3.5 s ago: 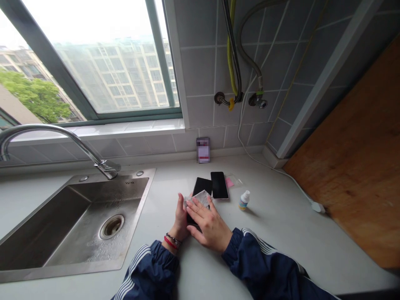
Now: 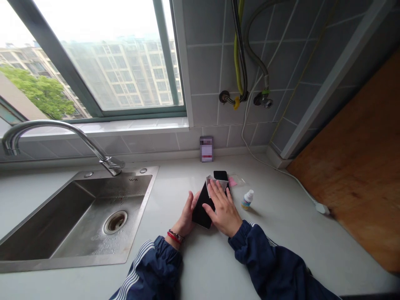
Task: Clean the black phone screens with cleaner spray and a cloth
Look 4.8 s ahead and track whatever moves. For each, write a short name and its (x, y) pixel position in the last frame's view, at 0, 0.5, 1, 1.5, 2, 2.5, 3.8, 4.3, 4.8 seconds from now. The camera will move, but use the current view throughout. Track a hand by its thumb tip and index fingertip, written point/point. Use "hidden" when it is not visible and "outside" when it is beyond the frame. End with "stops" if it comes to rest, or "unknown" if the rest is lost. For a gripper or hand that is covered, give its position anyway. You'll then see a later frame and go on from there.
black smartphone: (205, 204) (201, 195) (202, 196) (204, 201) (202, 197) (202, 206) (204, 209) (204, 204) (204, 203)
light grey cleaning cloth: (216, 187) (203, 202) (202, 197) (213, 187) (202, 206) (212, 187) (215, 192) (207, 201) (208, 213)
left hand: (192, 191)/(206, 188) (185, 188)/(201, 186) (185, 188)/(201, 186) (188, 189)/(203, 186) (184, 188)/(202, 187) (185, 189)/(206, 188) (192, 195)/(207, 191) stops
right hand: (205, 204)/(207, 184) (198, 220)/(191, 213) (197, 217)/(193, 200) (205, 204)/(202, 188) (200, 238)/(192, 217) (204, 211)/(201, 192) (207, 211)/(203, 195) (205, 226)/(198, 209) (206, 235)/(197, 219)

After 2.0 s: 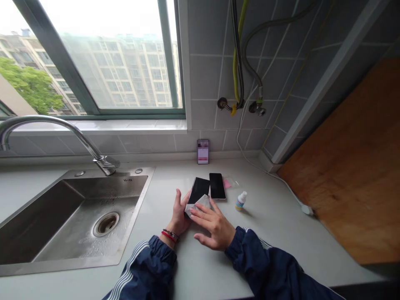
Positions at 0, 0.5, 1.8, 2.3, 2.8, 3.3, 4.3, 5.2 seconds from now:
black smartphone: (198, 197) (198, 206) (200, 209) (200, 205) stops
light grey cleaning cloth: (198, 207) (208, 188) (211, 193) (203, 202) (203, 213) (205, 209) (204, 211) (203, 213)
left hand: (181, 189)/(198, 188) (181, 190)/(202, 189) (188, 195)/(203, 192) stops
right hand: (195, 237)/(188, 217) (200, 211)/(197, 193) (203, 211)/(199, 196) (200, 226)/(194, 210) (201, 234)/(193, 219) (205, 232)/(198, 214) (202, 237)/(196, 217) (202, 235)/(196, 216)

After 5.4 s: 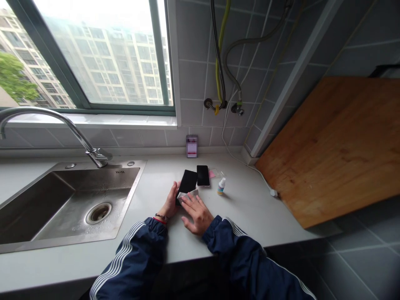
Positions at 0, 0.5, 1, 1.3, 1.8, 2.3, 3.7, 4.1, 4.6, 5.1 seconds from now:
light grey cleaning cloth: (188, 197) (189, 195) (192, 191) (190, 193) (191, 174) (190, 173) (188, 183) (187, 185) (200, 176) (186, 189)
left hand: (177, 182)/(186, 180) (176, 181)/(186, 180) (178, 181)/(188, 178) (178, 181)/(186, 178) (172, 180)/(184, 177) (170, 179)/(185, 177) (168, 180)/(183, 177) (169, 180)/(184, 178) (175, 182)/(188, 179) (168, 180)/(183, 178)
right hand: (186, 217)/(181, 201) (187, 213)/(182, 197) (189, 210)/(185, 193) (187, 214)/(182, 197) (182, 189)/(181, 176) (182, 190)/(179, 177) (185, 197)/(180, 186) (186, 197)/(181, 189) (193, 189)/(192, 176) (187, 197)/(181, 191)

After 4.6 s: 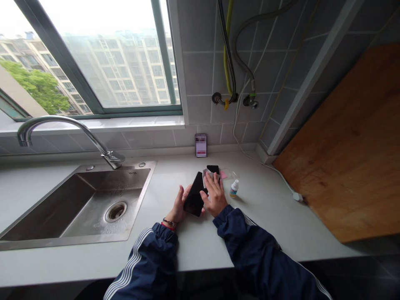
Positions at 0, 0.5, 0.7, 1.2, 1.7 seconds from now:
black smartphone: (196, 194) (192, 190) (195, 193) (190, 188) (186, 187)
light grey cleaning cloth: (210, 178) (195, 192) (208, 178) (191, 199) (198, 191)
left hand: (183, 185)/(197, 181) (176, 182)/(192, 181) (182, 184)/(196, 180) (178, 182)/(190, 181) (175, 183)/(188, 180)
right hand: (203, 192)/(202, 178) (196, 202)/(190, 195) (201, 192)/(203, 177) (193, 204)/(188, 202) (203, 191)/(199, 194)

